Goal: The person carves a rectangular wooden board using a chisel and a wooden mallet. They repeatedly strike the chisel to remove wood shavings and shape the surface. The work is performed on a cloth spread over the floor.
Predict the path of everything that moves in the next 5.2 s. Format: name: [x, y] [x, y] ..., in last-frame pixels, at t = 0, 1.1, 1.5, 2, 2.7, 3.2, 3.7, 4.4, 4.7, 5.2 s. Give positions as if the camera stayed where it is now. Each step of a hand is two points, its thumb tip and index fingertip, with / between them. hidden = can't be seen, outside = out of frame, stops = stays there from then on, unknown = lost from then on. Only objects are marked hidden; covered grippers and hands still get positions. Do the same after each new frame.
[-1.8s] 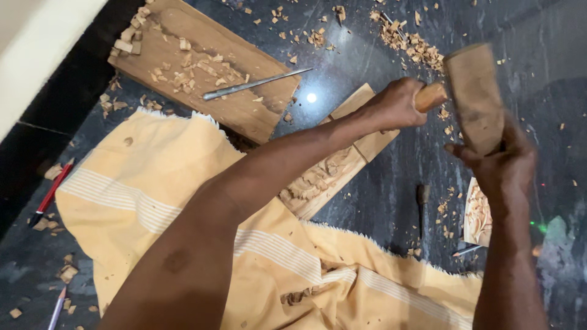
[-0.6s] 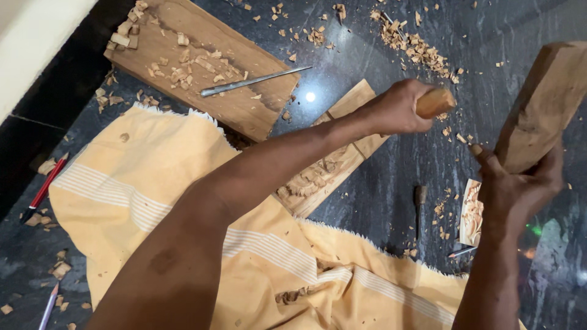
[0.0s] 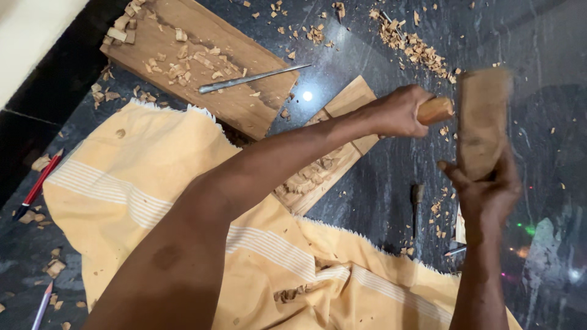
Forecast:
wooden-handled chisel: [420, 114] [419, 108] [416, 103] [413, 99] [406, 97] [413, 111] [351, 55] [346, 123] [343, 124] [347, 120]
wooden block mallet: [482, 126] [473, 108] [502, 91] [468, 96] [458, 99] [474, 114] [396, 204] [396, 204] [395, 204] [465, 202]
left hand: [423, 130]/[433, 109] [417, 124]/[425, 100] [414, 122]/[421, 103] [413, 116]/[417, 96] [406, 113]/[406, 97] [423, 134]/[421, 125] [408, 0]/outside [390, 116]/[382, 106] [389, 117]/[379, 104] [391, 114]/[378, 102]
right hand: [444, 160]/[493, 136] [453, 144]/[483, 122] [450, 140]/[483, 115] [448, 137]/[476, 113] [441, 140]/[471, 104] [445, 156]/[480, 128] [376, 226]/[385, 215] [376, 223]/[384, 222] [376, 226]/[378, 227] [415, 225]/[438, 214]

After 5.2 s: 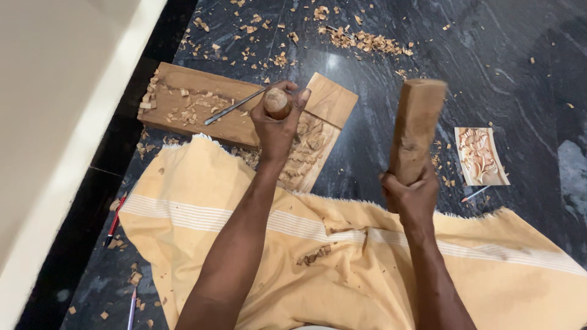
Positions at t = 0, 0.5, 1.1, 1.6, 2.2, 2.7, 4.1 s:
wooden-handled chisel: [280, 108] [278, 112] [276, 117] [278, 118] [256, 110] [236, 103] [287, 105]
wooden block mallet: [415, 139] [342, 144] [421, 139] [424, 140] [345, 139] [391, 162] [377, 172]
left hand: [304, 93]/[295, 89] [331, 138]/[319, 120] [300, 104]/[289, 99] [303, 108]/[293, 103] [328, 136]/[322, 127] [256, 87]/[244, 81] [304, 103]/[303, 92]
right hand: [384, 173]/[400, 158] [376, 164]/[386, 143] [402, 176]/[432, 162] [401, 174]/[436, 160] [381, 159]/[388, 139] [374, 195]/[385, 186] [369, 183]/[371, 187]

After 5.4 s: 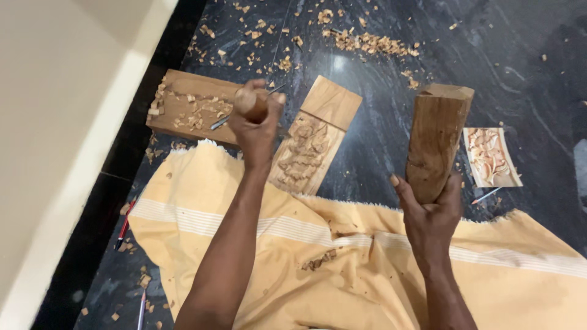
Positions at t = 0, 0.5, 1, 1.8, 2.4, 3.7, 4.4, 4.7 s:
wooden-handled chisel: [257, 112] [279, 120] [288, 123] [301, 127] [284, 127] [285, 91] [282, 99] [282, 99]
wooden block mallet: [435, 145] [468, 151] [337, 138] [394, 119] [366, 129] [386, 185] stops
left hand: [280, 100]/[267, 90] [298, 116]/[297, 111] [330, 133]/[320, 129] [317, 123]/[313, 118] [305, 119]/[299, 115] [296, 53]/[297, 62] [288, 57]/[288, 72] [286, 57]/[286, 74]
right hand: [397, 177]/[429, 171] [407, 182]/[447, 181] [357, 169]/[378, 142] [367, 163]/[413, 142] [358, 169]/[398, 150] [375, 198]/[379, 202] stops

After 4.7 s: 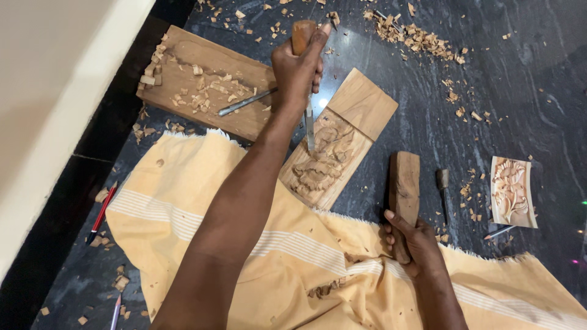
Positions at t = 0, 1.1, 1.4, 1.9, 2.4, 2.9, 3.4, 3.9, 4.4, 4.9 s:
wooden-handled chisel: [307, 84] [306, 76] [289, 86] [290, 89] [292, 89] [297, 88] [269, 66] [276, 85] [351, 98] [376, 107]
wooden block mallet: [404, 204] [402, 200] [403, 201] [404, 203] [407, 190] [322, 17] [384, 66] [417, 107] [454, 162] [465, 160]
carved wooden board: [338, 140] [338, 140] [338, 140] [338, 140] [338, 140] [338, 140] [332, 141] [348, 159] [373, 182] [373, 182]
left hand: [325, 32]/[318, 53] [320, 32]/[313, 41] [298, 34]/[293, 53] [296, 36]/[293, 53] [301, 46]/[294, 52] [312, 53]/[304, 56] [271, 35]/[268, 35] [284, 45]/[281, 50] [389, 60]/[366, 55] [414, 65]/[403, 62]
right hand: [389, 215]/[391, 221] [387, 213]/[390, 217] [387, 213]/[388, 218] [388, 214]/[391, 221] [384, 210]/[396, 208] [363, 38]/[363, 0] [369, 110]/[386, 87] [387, 138]/[410, 129] [420, 187]/[449, 194] [429, 186]/[454, 183]

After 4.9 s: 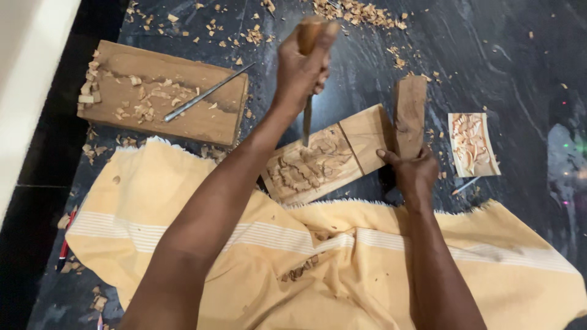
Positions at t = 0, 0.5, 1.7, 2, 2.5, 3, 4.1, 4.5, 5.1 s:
wooden-handled chisel: [309, 81] [397, 139] [375, 143] [373, 137] [371, 135] [365, 129] [363, 131] [363, 133] [350, 124]
wooden block mallet: [410, 121] [423, 96] [417, 105] [508, 118] [514, 119] [504, 109] [483, 103] [451, 108] [483, 89]
left hand: [334, 32]/[330, 31] [448, 148]/[437, 120] [419, 147]/[413, 123] [403, 136]/[405, 121] [401, 130]/[410, 110] [403, 119]/[406, 99] [395, 121]/[395, 109] [396, 122]/[401, 99] [384, 108]/[383, 91]
right hand: [380, 152]/[404, 144] [403, 138]/[414, 131] [403, 139]/[410, 136] [434, 147]/[460, 148] [438, 154]/[460, 149] [445, 148]/[473, 138] [444, 135]/[474, 131] [438, 135]/[458, 124] [434, 131]/[463, 111]

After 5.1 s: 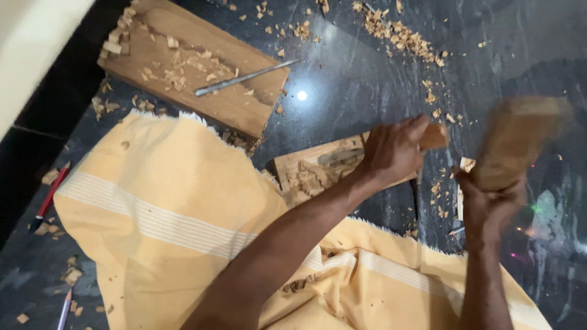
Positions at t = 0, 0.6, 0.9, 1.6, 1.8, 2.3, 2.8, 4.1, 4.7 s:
wooden-handled chisel: [385, 148] [395, 160] [395, 158] [397, 156] [396, 156] [390, 156] [402, 158] [401, 155] [392, 152]
wooden block mallet: [514, 147] [529, 179] [523, 177] [536, 183] [535, 182] [491, 168] [539, 189] [528, 153] [547, 186]
left hand: [422, 141]/[428, 125] [428, 161]/[436, 143] [428, 159]/[438, 138] [435, 157]/[438, 142] [433, 157]/[438, 138] [428, 153]/[436, 136] [441, 153]/[447, 145] [444, 146]/[450, 133] [432, 153]/[434, 131]
right hand: [458, 173]/[490, 161] [460, 191]/[485, 193] [455, 189]/[484, 192] [467, 192]/[491, 196] [468, 191]/[487, 198] [453, 186]/[482, 186] [480, 191]/[490, 197] [475, 178]/[507, 169] [488, 192]/[509, 189]

